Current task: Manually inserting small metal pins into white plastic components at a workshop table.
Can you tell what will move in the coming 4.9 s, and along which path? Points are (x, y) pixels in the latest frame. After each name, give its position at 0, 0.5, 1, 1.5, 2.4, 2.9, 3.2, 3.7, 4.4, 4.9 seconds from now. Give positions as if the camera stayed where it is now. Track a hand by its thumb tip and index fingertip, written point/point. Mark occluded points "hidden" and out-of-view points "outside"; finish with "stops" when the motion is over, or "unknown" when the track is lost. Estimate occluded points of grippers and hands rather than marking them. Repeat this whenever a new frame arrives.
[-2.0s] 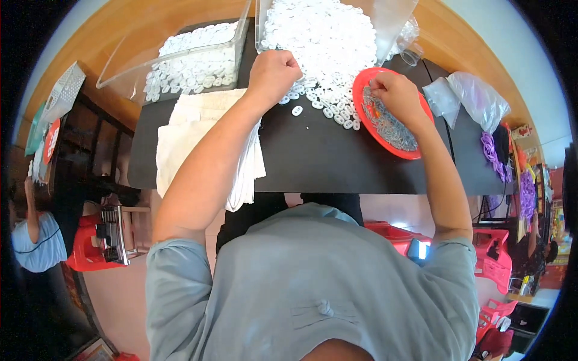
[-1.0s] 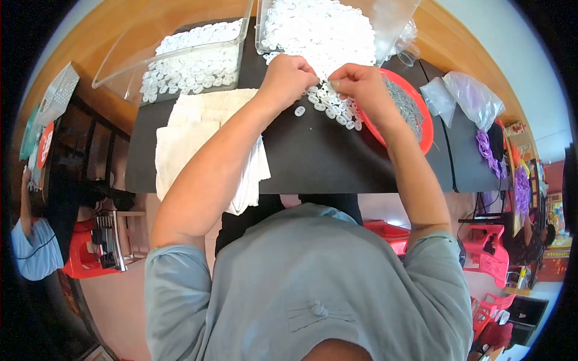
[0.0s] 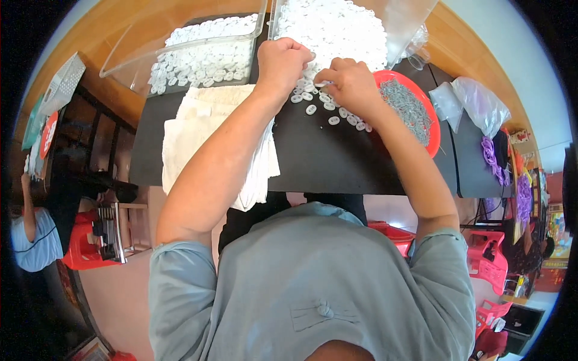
white oval plastic piece: hidden hidden (336, 78) (327, 80) (310, 83) (309, 89) (310, 90) hidden hidden (312, 86)
small metal pin: hidden hidden hidden hidden hidden hidden (396, 108) (354, 95) (332, 74) (334, 74)
left hand: (312, 54)/(308, 58) (315, 55)/(311, 58) (330, 76)/(328, 82) (339, 77)/(339, 86) (321, 58)/(325, 68) (326, 68)/(328, 77) (330, 72)/(330, 80) (349, 90)/(347, 99) (327, 70)/(326, 79) (311, 51)/(323, 63)
right hand: (330, 86)/(322, 83) (331, 91)/(323, 88) (344, 83)/(344, 79) (357, 92)/(359, 81) (399, 109)/(401, 101) (398, 111)/(398, 107) (401, 110)/(403, 106) (365, 97)/(366, 94) (338, 75)/(338, 71) (341, 72)/(341, 67)

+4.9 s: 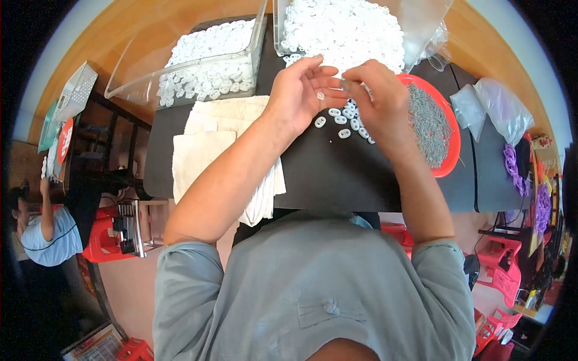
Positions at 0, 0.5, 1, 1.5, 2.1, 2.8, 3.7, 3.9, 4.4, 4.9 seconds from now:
white oval plastic piece: (321, 95) hidden hidden hidden hidden (351, 82) (345, 79) (344, 78) hidden hidden
left hand: (318, 57)/(332, 69) (310, 45)/(334, 64) (309, 46)/(337, 64) (311, 50)/(336, 66) (338, 72)/(342, 79) (351, 91)/(346, 81) (348, 84)/(343, 75) (349, 85)/(344, 73) (344, 87)/(344, 87) (348, 84)/(345, 91)
right hand: (351, 81)/(350, 75) (328, 99)/(324, 91) (338, 92)/(335, 82) (331, 92)/(330, 86) (352, 77)/(351, 72) (361, 74)/(355, 71) (354, 79)/(353, 74) (351, 79)/(350, 74) (347, 79)/(348, 75) (353, 77)/(353, 71)

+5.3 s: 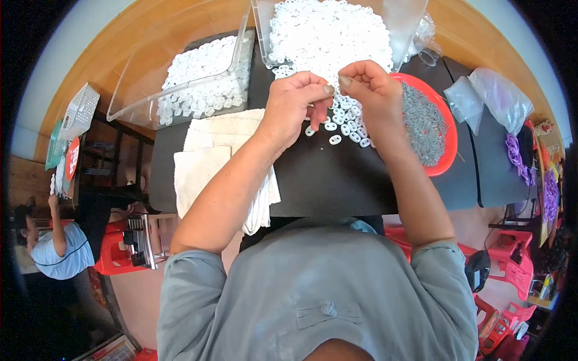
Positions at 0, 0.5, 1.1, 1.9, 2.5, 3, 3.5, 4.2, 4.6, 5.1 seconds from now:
white oval plastic piece: (335, 139) (335, 139) (335, 139) (335, 139) (335, 139) (335, 139) (336, 137) (332, 144) (317, 128) (293, 105)
small metal pin: (339, 79) (333, 83) (327, 83) (332, 85) (325, 89) hidden hidden hidden hidden hidden
left hand: (329, 86)/(330, 93) (325, 81)/(327, 88) (326, 83)/(326, 91) (328, 84)/(325, 92) (323, 90)/(321, 98) (313, 70)/(313, 78) (319, 72)/(323, 81) (319, 71)/(322, 75) (307, 69)/(315, 73) (301, 67)/(315, 71)
right hand: (342, 79)/(341, 76) (338, 84)/(339, 85) (334, 82)/(336, 83) (339, 85)/(339, 81) (333, 89)/(333, 85) (343, 88)/(340, 82) (346, 136)/(348, 135) (341, 144)/(337, 136) (320, 106)/(312, 95) (300, 109)/(294, 102)

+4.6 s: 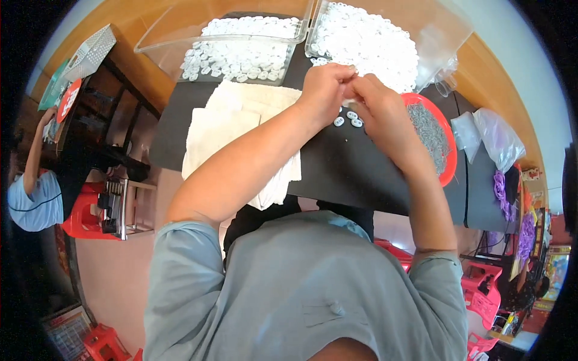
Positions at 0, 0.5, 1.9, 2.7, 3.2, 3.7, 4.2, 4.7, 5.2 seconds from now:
white oval plastic piece: hidden hidden hidden (373, 82) (370, 82) (374, 91) (373, 94) hidden hidden
white oval plastic piece: (347, 122) (336, 94) (374, 82) (379, 79) (375, 79) (379, 85) (376, 93) hidden hidden
left hand: (351, 68)/(356, 73) (345, 64)/(354, 72) (363, 77)/(361, 84) (377, 86)/(376, 75) (372, 86)/(372, 73) (382, 99)/(380, 81) (383, 104)/(376, 87) outside (377, 113)/(376, 105)
right hand: (356, 103)/(353, 91) (338, 100)/(335, 92) (380, 78)/(374, 84) (385, 81)/(380, 90) (383, 80)/(376, 88) (386, 85)/(380, 97) (384, 92)/(380, 103) (429, 123)/(433, 120) (430, 136)/(431, 135)

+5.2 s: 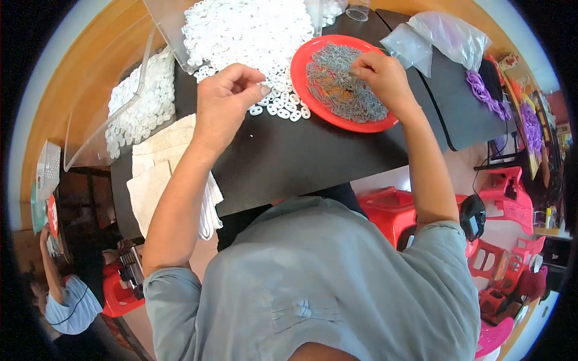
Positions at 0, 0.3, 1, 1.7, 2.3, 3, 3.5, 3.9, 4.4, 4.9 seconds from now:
small metal pin: hidden (352, 66) (291, 71) (286, 75) (265, 69) (236, 62) (245, 62) (251, 62) stops
left hand: (265, 89)/(261, 82) (267, 95)/(266, 91) (289, 79)/(284, 76) (282, 86)/(285, 90) (274, 85)/(276, 89) (230, 64)/(234, 74) (232, 99)/(231, 95) (233, 96)/(233, 93) (243, 94)/(239, 92) (242, 66)/(246, 65)
right hand: (358, 72)/(360, 69) (358, 70)/(355, 69) (300, 70)/(295, 65) (298, 77)/(290, 69) (325, 74)/(318, 62) (247, 58)/(241, 54) (259, 61)/(255, 59) stops

